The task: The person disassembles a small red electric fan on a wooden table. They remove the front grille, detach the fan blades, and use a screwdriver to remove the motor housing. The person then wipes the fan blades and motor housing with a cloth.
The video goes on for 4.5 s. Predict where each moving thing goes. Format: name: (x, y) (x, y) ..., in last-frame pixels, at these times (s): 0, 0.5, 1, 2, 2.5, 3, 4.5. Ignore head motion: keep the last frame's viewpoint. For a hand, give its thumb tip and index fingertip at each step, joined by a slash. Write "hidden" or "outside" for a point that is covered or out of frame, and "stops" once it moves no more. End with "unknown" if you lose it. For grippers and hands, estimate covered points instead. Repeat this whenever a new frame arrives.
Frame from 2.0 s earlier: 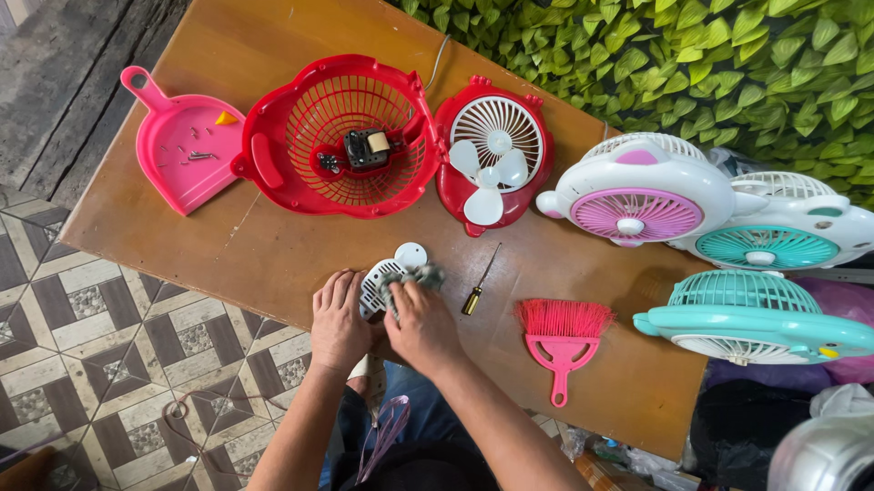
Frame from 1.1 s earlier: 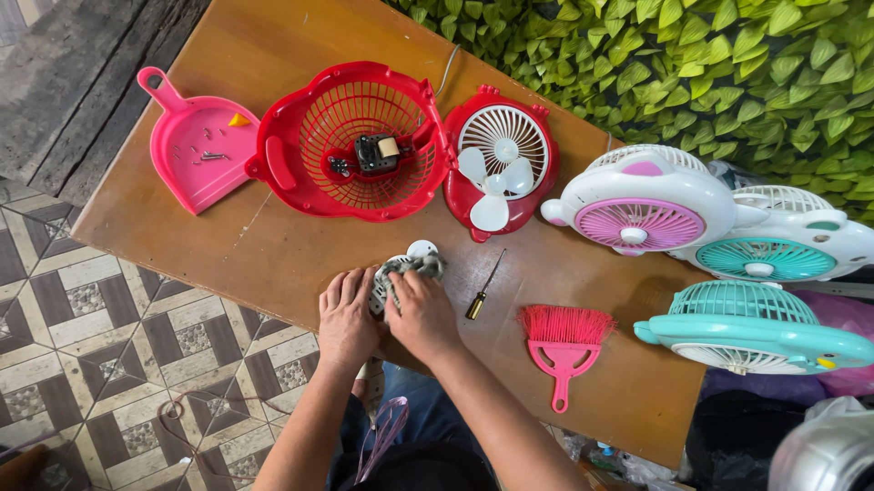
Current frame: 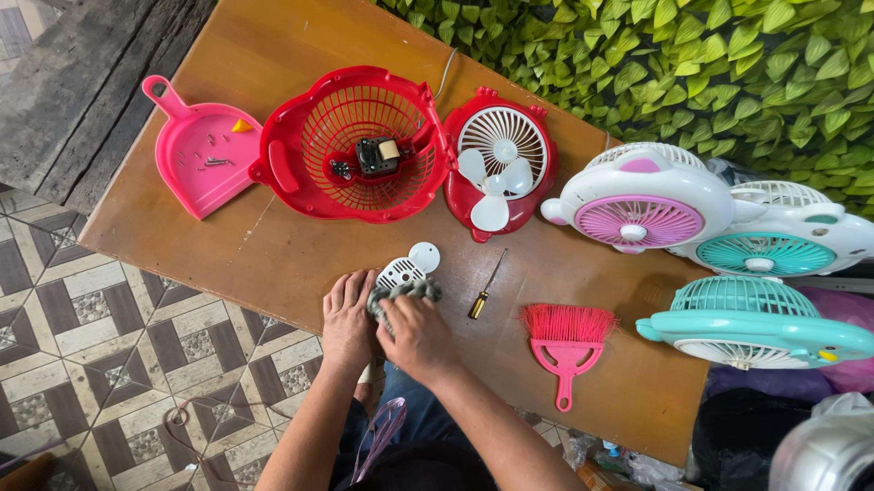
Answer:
grey-green cloth: (404, 295) (409, 270) (414, 264) (424, 263) (442, 247) (448, 251) (413, 260)
left hand: (385, 318)/(373, 269) (392, 320)/(373, 272) (381, 311)/(368, 260) (385, 304)/(365, 256) (394, 298)/(368, 255) (393, 299)/(369, 255) (381, 308)/(367, 259)
right hand: (387, 310)/(392, 291) (386, 292)/(390, 271) (394, 274)/(399, 257) (409, 274)/(413, 253) (424, 264)/(423, 239) (436, 266)/(442, 256) (385, 283)/(389, 265)

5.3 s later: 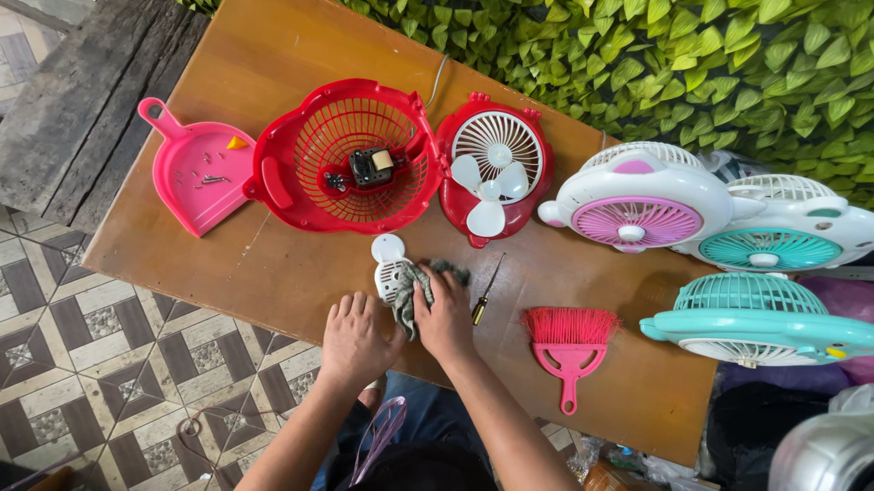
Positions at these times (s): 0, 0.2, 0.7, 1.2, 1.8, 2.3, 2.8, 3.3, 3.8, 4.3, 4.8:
white slotted motor cover: (391, 273) (394, 261) (388, 284) (390, 297) (392, 289) (382, 284) (378, 287) (379, 283) (383, 287) stops
grey-green cloth: (422, 288) (422, 281) (433, 304) (439, 299) (427, 313) (414, 284) (416, 270) (410, 269) (421, 262) (407, 297) (456, 297)
left hand: (391, 330)/(378, 302) (376, 301)/(377, 256) (395, 322)/(392, 273) (385, 326)/(388, 273) (388, 300)/(376, 296) (363, 317)/(355, 288) (366, 309)/(364, 311) (366, 303)/(366, 310) (369, 300)/(369, 310) (365, 296)/(367, 310) (357, 299)/(368, 307)
right hand: (415, 285)/(421, 266) (422, 277)/(427, 257) (435, 306)/(442, 287) (429, 309)/(436, 292) (428, 313)/(435, 300) (397, 289)/(406, 272) (383, 291)/(393, 280) (381, 296)/(386, 290) (398, 282)/(398, 271) (400, 290)/(412, 287) (447, 306)/(471, 291)

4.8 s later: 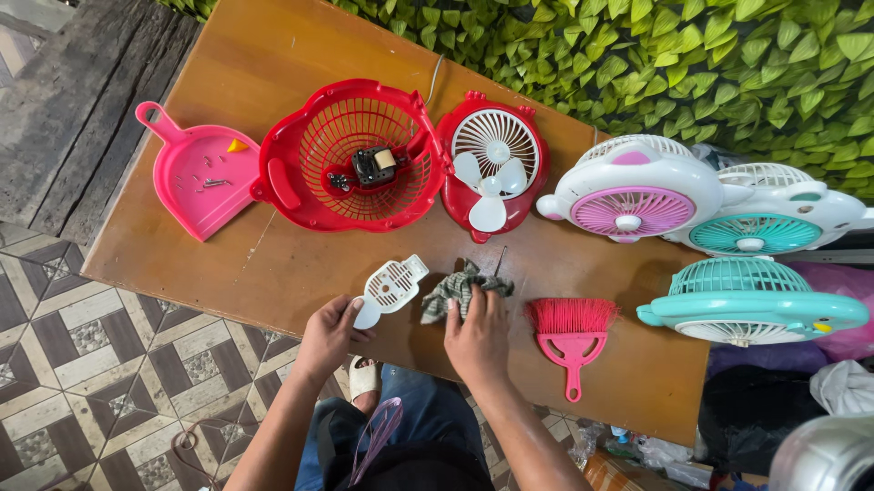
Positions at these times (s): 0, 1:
white slotted motor cover: (389, 288) (497, 192)
left hand: (360, 300)/(370, 308) (361, 308)/(342, 282)
right hand: (449, 301)/(472, 285) (497, 216)/(505, 199)

